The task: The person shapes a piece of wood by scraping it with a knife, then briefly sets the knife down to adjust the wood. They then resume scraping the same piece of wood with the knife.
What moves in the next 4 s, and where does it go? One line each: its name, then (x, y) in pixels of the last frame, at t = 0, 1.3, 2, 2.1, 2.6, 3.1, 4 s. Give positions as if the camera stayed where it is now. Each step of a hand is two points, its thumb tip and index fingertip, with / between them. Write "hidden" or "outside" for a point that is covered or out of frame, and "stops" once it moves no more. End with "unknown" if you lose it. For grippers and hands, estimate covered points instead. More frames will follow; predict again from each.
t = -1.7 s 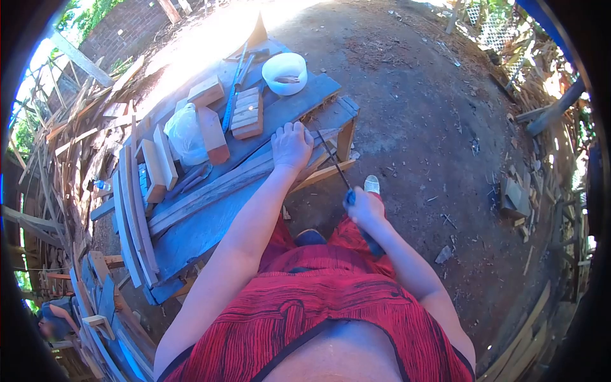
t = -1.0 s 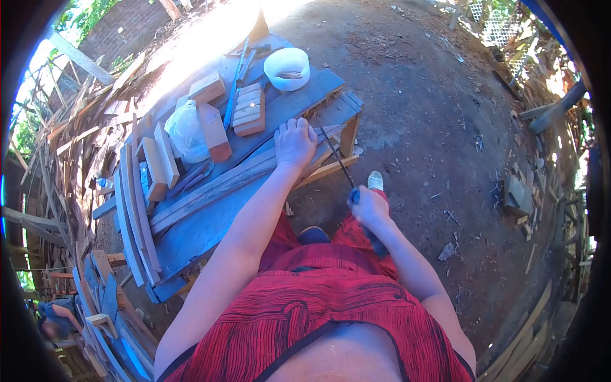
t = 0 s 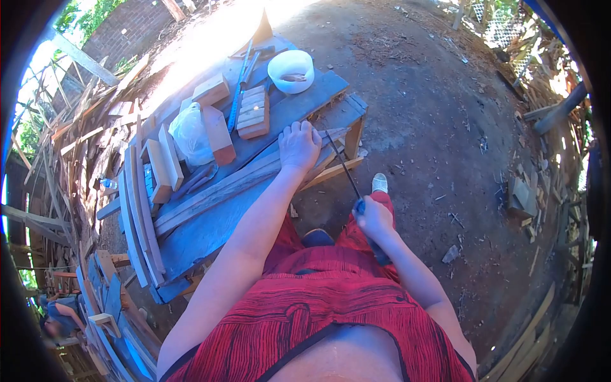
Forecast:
long knife with blue-wrapped handle: (360, 199) (358, 191) (346, 173) (346, 173) (350, 182) (358, 203) (347, 175)
right hand: (355, 206)/(361, 203) (352, 202)/(360, 197) (342, 184)/(350, 181) (341, 185)/(349, 181) (343, 193)/(353, 189) (351, 211)/(359, 207) (341, 186)/(349, 182)

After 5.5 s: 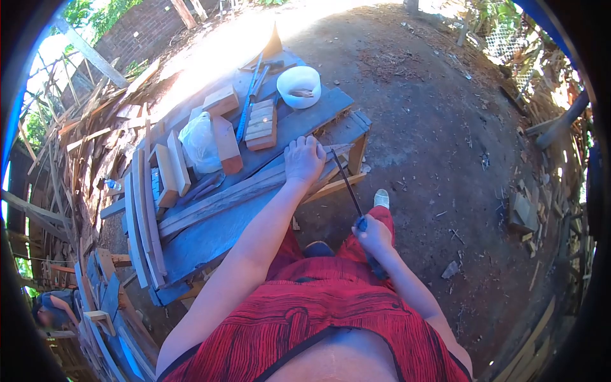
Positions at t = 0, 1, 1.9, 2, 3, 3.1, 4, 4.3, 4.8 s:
long knife with blue-wrapped handle: (362, 218) (370, 237) (356, 173) (369, 172) (380, 220) stops
long wooden plank with pointed end: (254, 185) (255, 185) (254, 186) (255, 186) (246, 193) (241, 198) (246, 207) (239, 200) (232, 196)
left hand: (319, 146)/(313, 144) (319, 147)/(314, 146) (318, 146)/(313, 146) (318, 146)/(313, 146) (294, 185)/(281, 171) (295, 186)/(282, 172) (310, 196)/(312, 182) (302, 189)/(306, 176) (293, 181)/(292, 169)
right hand: (353, 226)/(361, 222) (363, 253)/(368, 246) (341, 180)/(345, 176) (351, 178)/(354, 175) (372, 213)/(373, 215) stops

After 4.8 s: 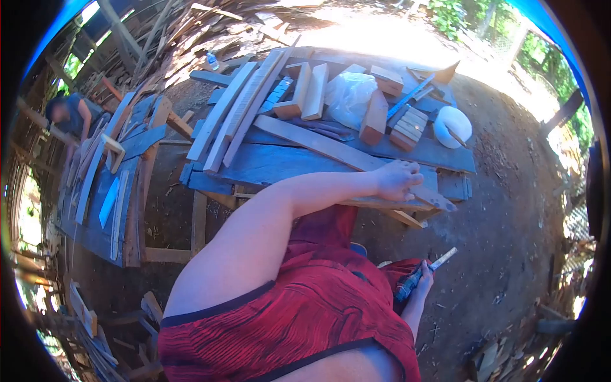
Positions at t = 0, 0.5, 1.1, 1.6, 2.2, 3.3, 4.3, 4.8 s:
long knife with blue-wrapped handle: (425, 271) (433, 262) (445, 257) (443, 264) (440, 234) (438, 225) (431, 259) (426, 265)
long wooden plank with pointed end: (355, 159) (414, 180) (414, 180) (380, 172) (382, 171) (378, 170) stops
left hand: (412, 191)/(420, 182) (457, 337)/(497, 337) (452, 319)/(487, 335) (446, 193)/(452, 185) (445, 197)/(444, 191) stops
right hand: (424, 262)/(422, 265) (421, 258)/(420, 261) (421, 260)/(420, 263) (436, 258)/(438, 262) (433, 236)/(439, 238) (432, 236)/(437, 237) (425, 264)/(430, 265) (422, 266)/(427, 268)

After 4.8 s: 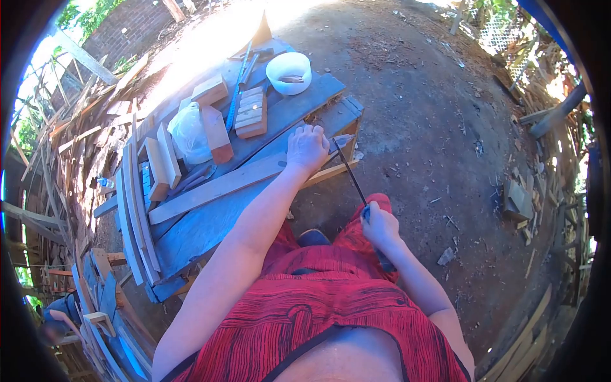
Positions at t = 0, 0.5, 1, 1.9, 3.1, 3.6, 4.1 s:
long knife with blue-wrapped handle: (366, 206) (361, 195) (351, 179) (358, 188) (362, 199) (351, 180) (353, 180)
right hand: (362, 211)/(370, 207) (358, 203)/(364, 198) (352, 189)/(359, 185) (355, 199)/(364, 194) (357, 208)/(366, 203) (350, 191)/(358, 187) (352, 190)/(359, 187)

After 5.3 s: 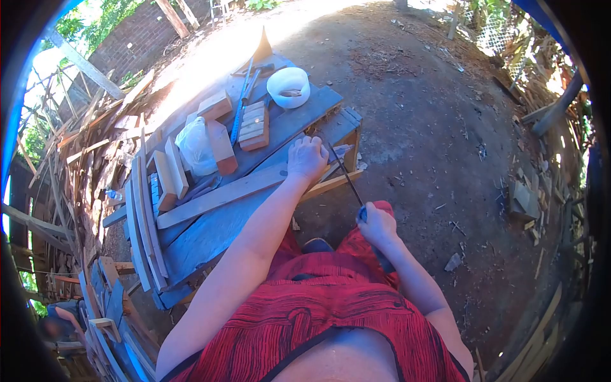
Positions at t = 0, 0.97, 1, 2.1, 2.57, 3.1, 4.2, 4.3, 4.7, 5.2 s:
long knife with blue-wrapped handle: (363, 207) (348, 182) (348, 183) (350, 185) (361, 204) (363, 213) (352, 191) (353, 191) (363, 201) (357, 205)
right hand: (356, 218)/(366, 212) (346, 193)/(355, 189) (347, 194)/(355, 190) (347, 197)/(356, 193) (357, 215)/(366, 211) (357, 221)/(366, 216) (348, 201)/(356, 197) (348, 203)/(357, 198) (356, 212)/(366, 208) (350, 218)/(361, 212)

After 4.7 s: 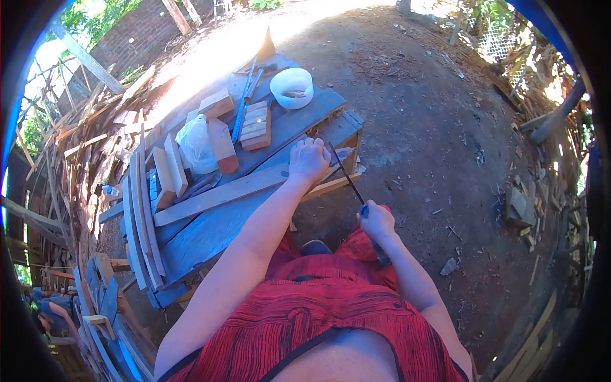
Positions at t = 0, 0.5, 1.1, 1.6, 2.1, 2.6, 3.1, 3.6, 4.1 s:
right hand: (356, 215)/(366, 211) (350, 221)/(361, 215) (350, 222)/(361, 215) (349, 221)/(360, 216) (348, 221)/(359, 216) stops

